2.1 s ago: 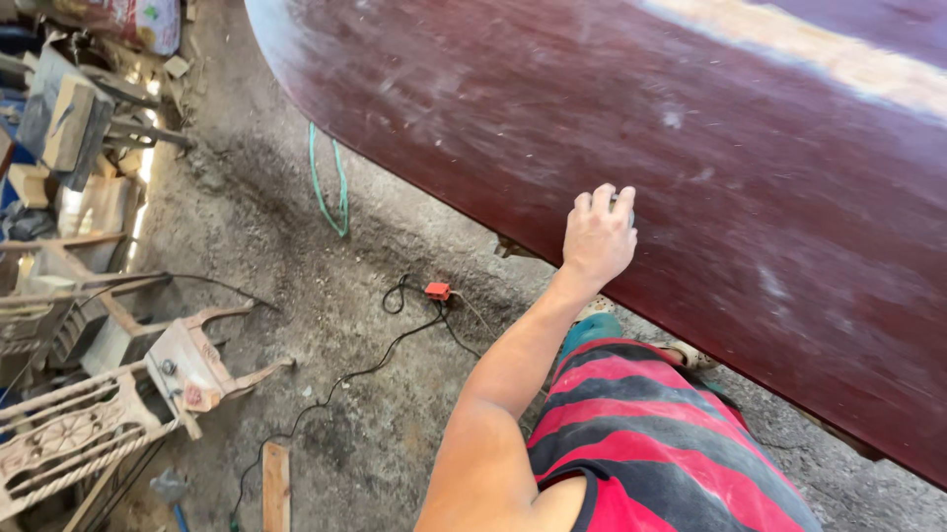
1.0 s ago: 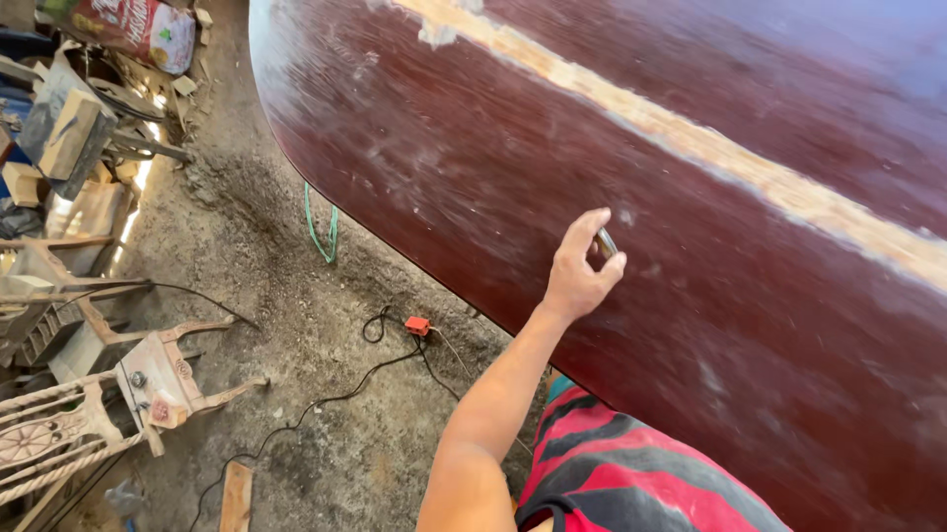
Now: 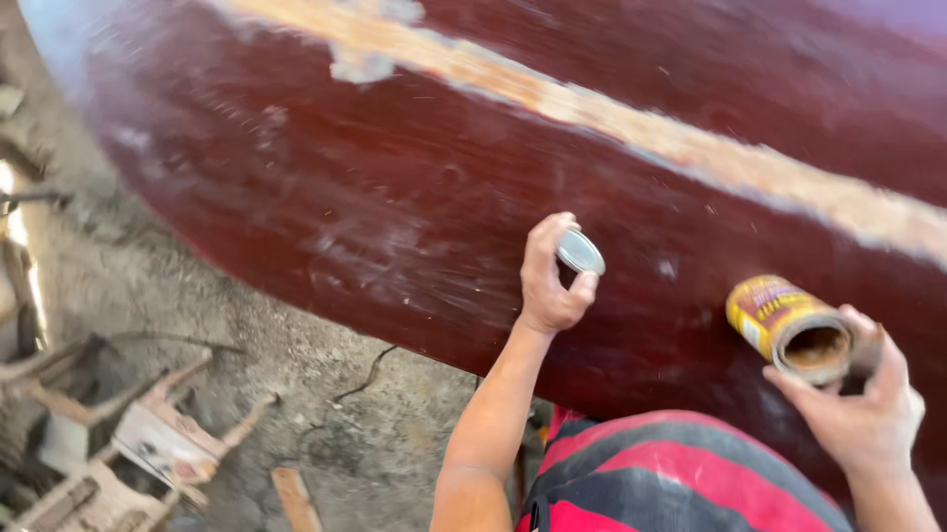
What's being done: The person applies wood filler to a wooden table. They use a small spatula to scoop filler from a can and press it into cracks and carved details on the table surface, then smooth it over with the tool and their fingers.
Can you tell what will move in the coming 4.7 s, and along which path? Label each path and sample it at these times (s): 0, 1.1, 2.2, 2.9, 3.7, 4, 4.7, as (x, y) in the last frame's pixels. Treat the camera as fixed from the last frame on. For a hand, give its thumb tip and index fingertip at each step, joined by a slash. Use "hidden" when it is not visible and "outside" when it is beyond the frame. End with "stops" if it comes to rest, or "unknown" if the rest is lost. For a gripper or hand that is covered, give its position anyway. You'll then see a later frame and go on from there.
yellow wood filler can: (789, 330) (820, 380) (835, 389) (861, 418) (870, 375) (858, 372) outside
round metal can lid: (580, 253) (764, 354) (793, 400) (855, 411) (868, 385) (862, 395) outside
small pointed metal spatula: hidden (846, 417) (891, 460) outside outside outside outside
left hand: (594, 278)/(574, 228) (758, 378)/(814, 353) (799, 410)/(865, 365) (848, 435)/(911, 402) (874, 371)/(876, 355) (857, 380)/(868, 362) outside
right hand: (783, 377)/(877, 345) (855, 464)/(863, 434) (892, 513)/(902, 480) outside outside outside outside

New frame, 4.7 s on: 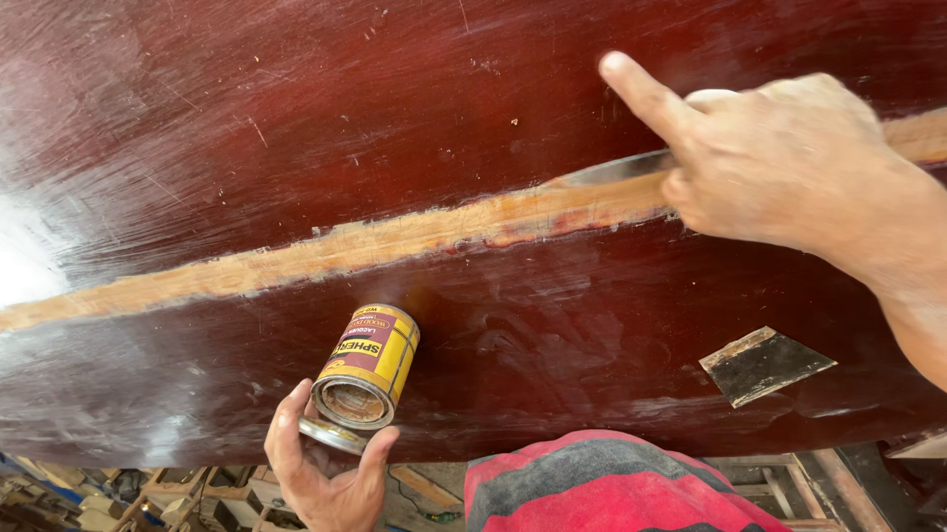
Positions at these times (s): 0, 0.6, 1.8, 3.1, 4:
yellow wood filler can: (367, 365) (360, 384) (367, 448) (366, 402) (375, 376)
round metal can lid: (333, 436) (338, 449) (392, 481) (358, 429) (366, 407)
small pointed metal spatula: (624, 170) (610, 272) hidden (731, 189) (657, 120)
left hand: (394, 433)/(284, 412) (393, 431)/(303, 387) (436, 452)/(348, 455) (414, 414)/(335, 382) (384, 373)/(355, 368)
right hand: (686, 169)/(628, 65) (674, 294)/(645, 241) (443, 432)/(444, 431) (783, 207)/(781, 208) (717, 140)/(697, 135)

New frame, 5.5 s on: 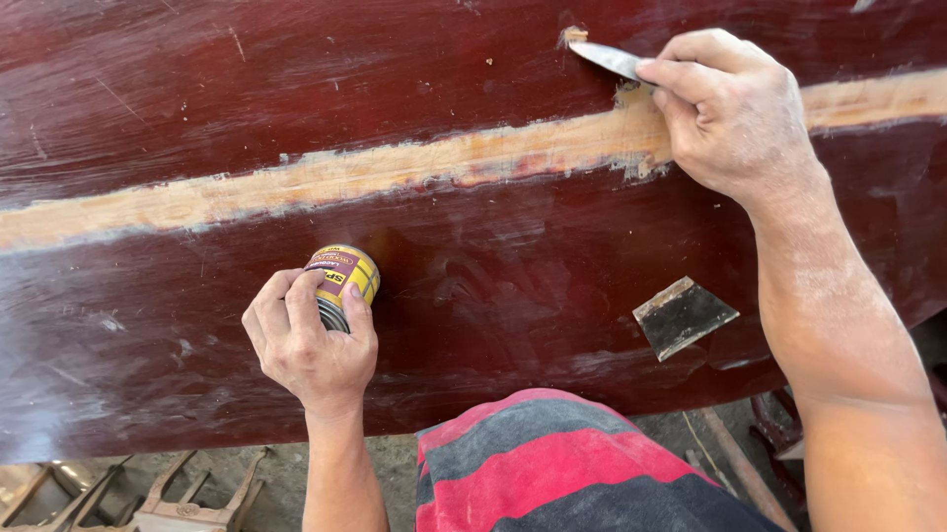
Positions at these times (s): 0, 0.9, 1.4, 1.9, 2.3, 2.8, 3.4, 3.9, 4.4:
round metal can lid: (330, 315) (332, 313) (332, 313) (332, 312) (333, 312) (333, 317) (329, 316) (314, 297) (299, 294)
small pointed metal spatula: (617, 62) (608, 74) (609, 82) (612, 66) (610, 64) (594, 87) (624, 70) (576, 330) (698, 357)
right hand: (667, 85)/(652, 78) (650, 92)/(638, 89) (653, 99)/(639, 93) (655, 95)/(643, 83) (665, 89)/(645, 83) (648, 103)/(628, 97) (681, 90)/(660, 80) (609, 347)/(597, 326) (693, 364)/(742, 326)

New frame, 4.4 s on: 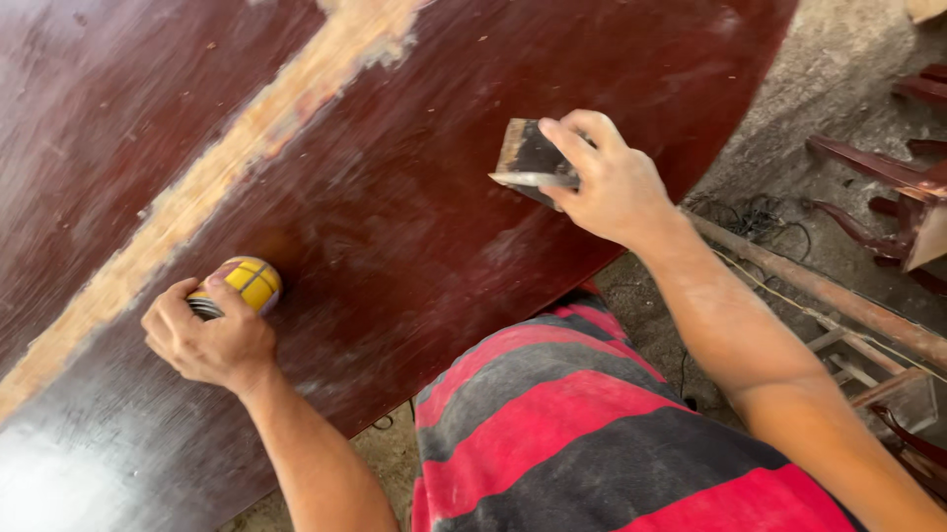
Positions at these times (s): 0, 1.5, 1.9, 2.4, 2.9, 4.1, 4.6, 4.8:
yellow wood filler can: (243, 288) (281, 311) (298, 322) stops
round metal can lid: (206, 307) hidden (284, 345) stops
small pointed metal spatula: (536, 179) (532, 179) (542, 174) (540, 173) (329, 88) outside stops
flat black scraper blade: (533, 154) (560, 171) (569, 167) (566, 164) hidden hidden hidden hidden
left hand: (214, 281)/(198, 281) (297, 392)/(269, 350) (184, 264)/(133, 217) outside outside outside stops
right hand: (543, 189)/(545, 124) (522, 210)/(559, 159) (530, 205)/(576, 155) (531, 204)/(570, 154) (349, 129)/(333, 86) outside outside outside

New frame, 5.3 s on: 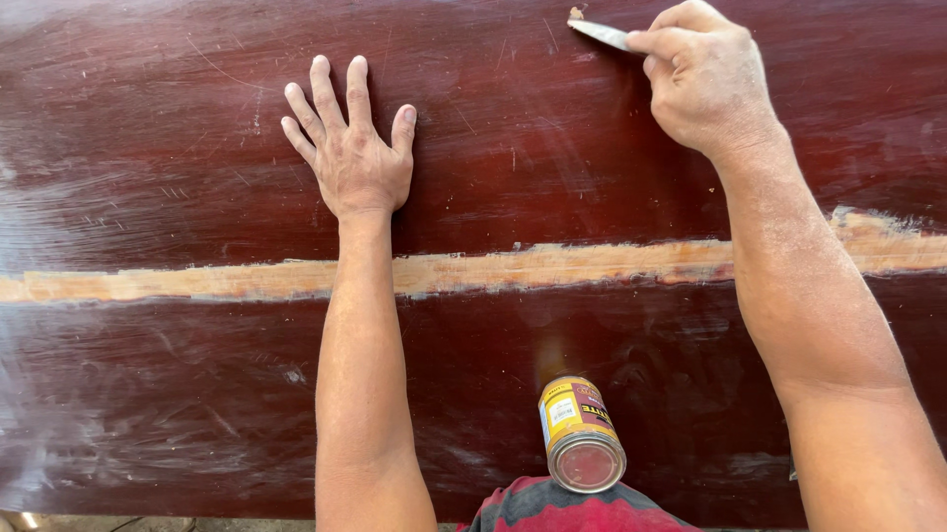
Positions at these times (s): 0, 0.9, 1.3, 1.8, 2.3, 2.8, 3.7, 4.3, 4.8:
small pointed metal spatula: (608, 35) (612, 25) (613, 23) (604, 37) (602, 25) (603, 36) hidden hidden (633, 59)
right hand: (665, 48)/(642, 42) (676, 37)/(648, 37) (669, 42)/(645, 36) (661, 44)/(639, 41) (660, 32)/(631, 29) (678, 27)/(640, 34) (677, 13)/(647, 27) (673, 16)/(636, 22) (686, 72)/(660, 67)

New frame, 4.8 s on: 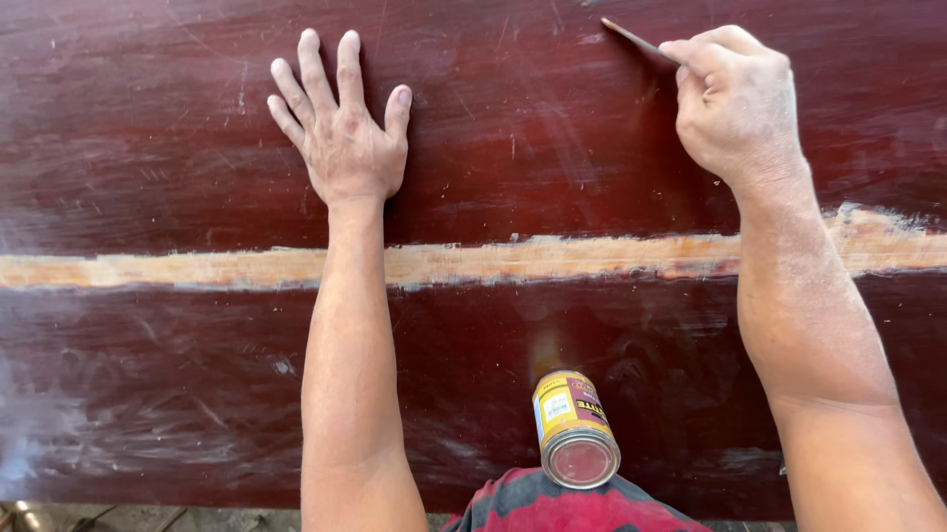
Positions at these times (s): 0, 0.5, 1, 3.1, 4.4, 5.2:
small pointed metal spatula: (644, 44) (643, 48) (637, 44) (697, 474) outside (347, 523)
right hand: (700, 59)/(672, 53) (692, 78)/(672, 64) (689, 69)/(666, 64) (708, 507)/(699, 484) outside outside/(355, 526)

